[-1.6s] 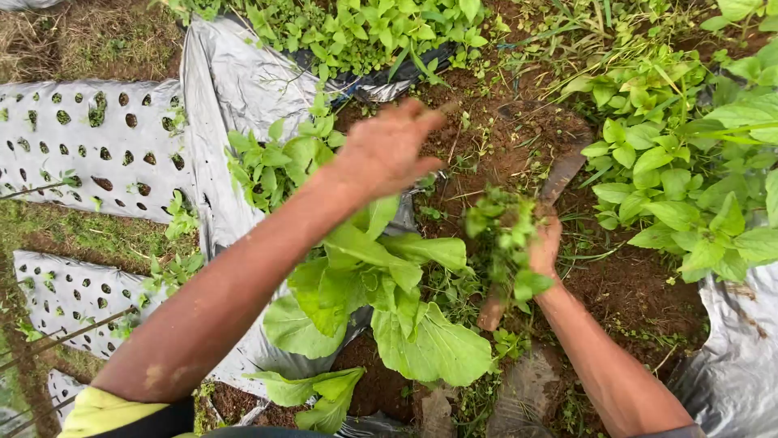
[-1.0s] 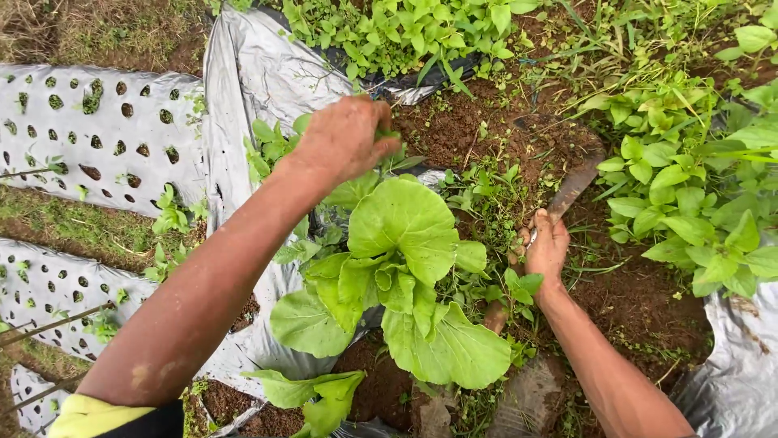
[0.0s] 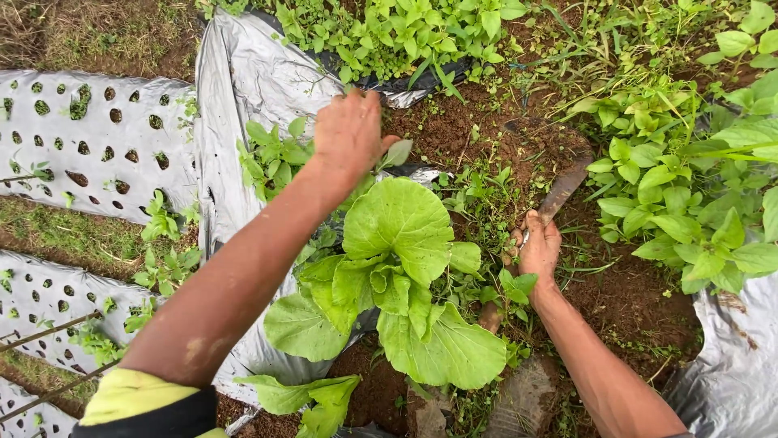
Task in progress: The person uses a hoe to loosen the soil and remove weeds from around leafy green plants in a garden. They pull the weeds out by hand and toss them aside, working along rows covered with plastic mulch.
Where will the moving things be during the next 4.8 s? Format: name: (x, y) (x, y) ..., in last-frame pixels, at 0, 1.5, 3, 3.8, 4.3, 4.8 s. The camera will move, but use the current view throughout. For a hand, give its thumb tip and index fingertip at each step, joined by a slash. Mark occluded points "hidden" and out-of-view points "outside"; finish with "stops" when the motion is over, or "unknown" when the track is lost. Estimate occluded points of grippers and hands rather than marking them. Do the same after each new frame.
curved sickle with wooden handle: (546, 211) (390, 101) (375, 160) (411, 142) (409, 147) (423, 144)
handful of weeds with pale stem: (391, 152) (296, 182) (299, 193) (277, 160) (304, 201) (304, 183)
left hand: (389, 139)/(366, 114) (284, 185)/(282, 188) (299, 209)/(291, 183) (259, 201)/(258, 149) (286, 220)/(296, 195) (308, 215)/(297, 163)
right hand: (531, 211)/(526, 224) (400, 140)/(395, 158) (381, 190)/(387, 205) (413, 162)/(416, 168) (411, 163)/(419, 171) (417, 173)/(426, 175)

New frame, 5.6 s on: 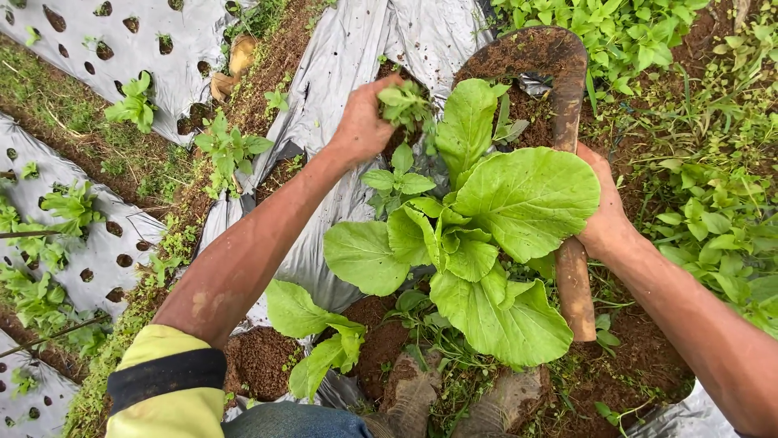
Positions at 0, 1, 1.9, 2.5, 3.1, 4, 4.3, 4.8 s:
curved sickle with wooden handle: (565, 134) (726, 116) (675, 209) (623, 145) (685, 48) (589, 56) (647, 11) (593, 90)
handful of weeds with pale stem: (404, 105) (377, 115) (541, 144) (429, 180) (436, 178) (444, 187) (440, 189) (437, 188)
left hand: (400, 119)/(415, 93) (349, 146)/(369, 99) (513, 125)/(514, 130) (402, 186)/(463, 151) (433, 188)/(451, 169) (431, 199)/(450, 170) stops
right hand: (547, 160)/(550, 167) (708, 110)/(692, 125) (618, 240)/(624, 235) (589, 190)/(592, 182) (628, 78)/(643, 75) (590, 121)/(584, 120) (606, 65)/(608, 58) (589, 148)/(588, 145)

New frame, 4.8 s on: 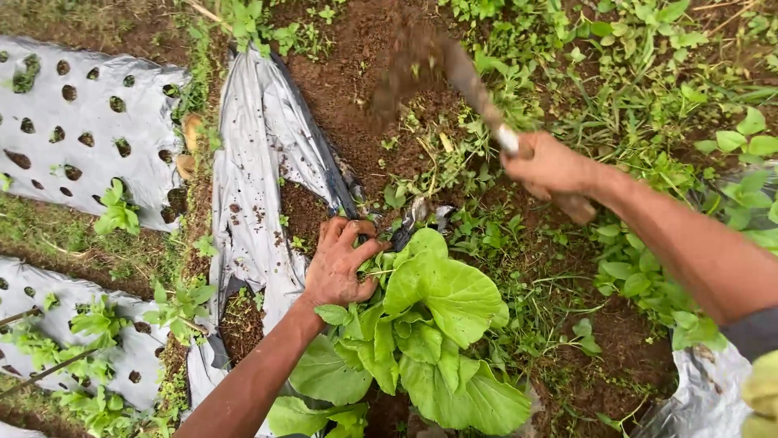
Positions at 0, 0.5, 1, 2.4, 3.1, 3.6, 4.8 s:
curved sickle with wooden handle: (492, 118) (541, 174) (551, 93) (562, 111) (590, 115) (535, 185) (601, 155)
right hand: (508, 173)/(507, 170) (556, 224)/(555, 225) (532, 151)/(536, 146) (542, 169)/(550, 168) (558, 166)/(562, 170) (543, 233)/(542, 233) (567, 201)/(566, 202)

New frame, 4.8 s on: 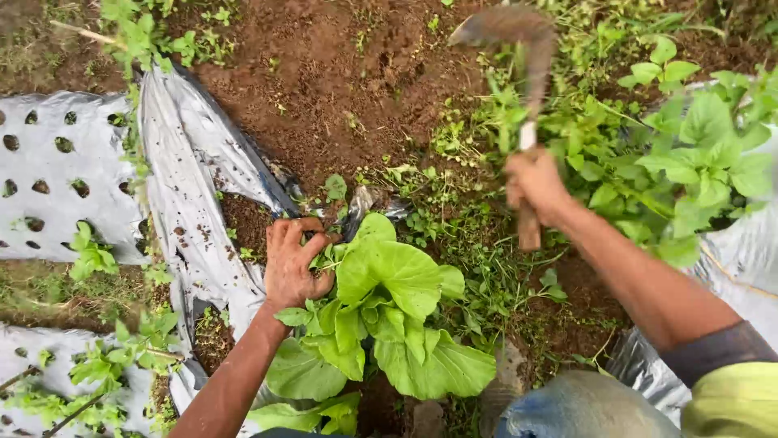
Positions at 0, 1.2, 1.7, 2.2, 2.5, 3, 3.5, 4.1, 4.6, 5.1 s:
curved sickle with wooden handle: (531, 116) (746, 350) (607, 289) (611, 281) (624, 308) (672, 321) (654, 310) (679, 319) (667, 266) (599, 231)
tall broad-leaved weed: (699, 152) (689, 156) (623, 124) (628, 143) (630, 144) (668, 143) (668, 143) (668, 143) hidden hidden
bunch of leafy weeds and grass: hidden (594, 187) (530, 174) (527, 179) (518, 195) (518, 224) (458, 187) (451, 205) hidden hidden
handful of broad-leaved weeds: hidden hidden hidden hidden hidden hidden hidden hidden (511, 125) (516, 140)
left hand: (327, 270)/(332, 244) (626, 239)/(659, 224) (536, 216)/(544, 197) (543, 228)/(543, 203) (527, 245)/(523, 224) (616, 256)/(591, 206) (522, 195)/(521, 183) (527, 261)/(536, 262) (539, 160)/(552, 139) (543, 167)/(545, 160)
right hand: (508, 166)/(508, 167) (628, 339)/(636, 348) (582, 324)/(590, 325) (585, 325)/(592, 326) (585, 346)/(592, 346) (600, 345)/(621, 348) (597, 342)/(611, 346) (609, 343)/(621, 344) (606, 302)/(620, 302) (571, 276)/(581, 269)

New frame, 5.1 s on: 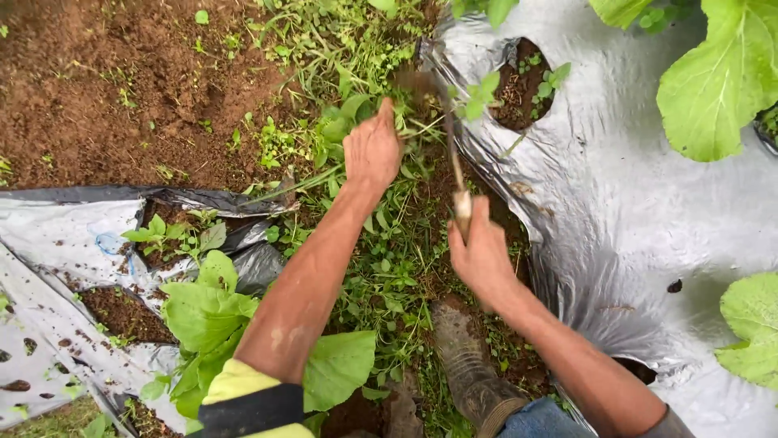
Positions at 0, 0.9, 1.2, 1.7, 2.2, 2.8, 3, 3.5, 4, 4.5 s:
curved sickle with wooden handle: (457, 170) (459, 183) (466, 201) (510, 174) (595, 176) (576, 174) (557, 176) (564, 162) (564, 166) (563, 175)
handful of broad-leaved weeds: (346, 119) (357, 137) (372, 168) (372, 90) outside (397, 6) (401, 2) outside (377, 34) (298, 53)
left hand: (385, 132)/(388, 123) (375, 171)/(370, 178) (390, 228)/(383, 192) (403, 123)/(406, 104) (473, 33)/outside (437, 22)/(430, 13) (439, 7)/(424, 4) outside (406, 49)/outside (360, 46)/outside
right hand: (450, 226)/(458, 214) (443, 240)/(453, 229) (452, 261)/(461, 251) (467, 244)/(479, 238) (503, 234)/(517, 230) (507, 231)/(519, 229) (501, 227)/(514, 228) (497, 220)/(511, 219) (493, 228)/(507, 226) (494, 237)/(507, 235)

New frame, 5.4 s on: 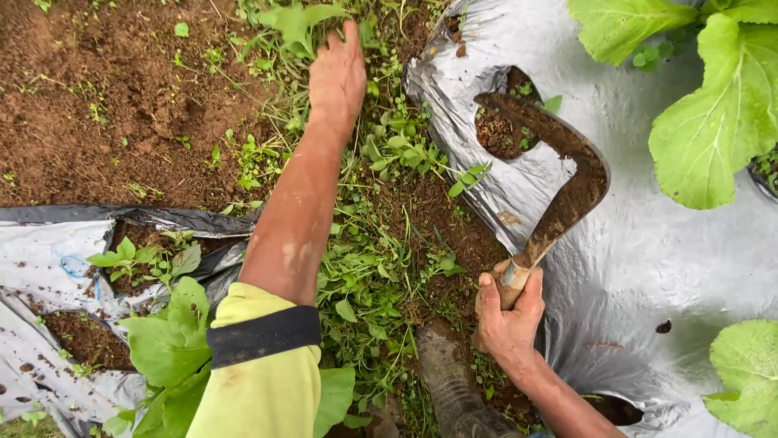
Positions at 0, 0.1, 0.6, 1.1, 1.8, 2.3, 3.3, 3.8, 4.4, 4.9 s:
curved sickle with wooden handle: (565, 209) (566, 214) (562, 208) (560, 207) (556, 210) (556, 205) (464, 200) (563, 200) (639, 219) (626, 207)
handful of broad-leaved weeds: (301, 24) (309, 34) (344, 44) (358, 125) (364, 124) (365, 136) (390, 156) (326, 213) (409, 229) (388, 124)
left hand: (342, 64)/(344, 25) (356, 60)/(359, 60) (382, 92)/(403, 50) (441, 178)/(404, 123) (411, 134)/(406, 113) (402, 126)/(395, 121) (417, 155)/(416, 149) (356, 211)/(342, 202) (477, 287)/(467, 246) (430, 131)/(428, 119)
right hand: (487, 275)/(500, 273) (489, 277)/(502, 273) (485, 275)/(497, 271) (483, 275)/(496, 273) (470, 280)/(485, 277) (491, 279)/(506, 272) (464, 255)/(475, 241) (495, 275)/(515, 264) (508, 276)/(533, 271) (509, 278)/(527, 274)

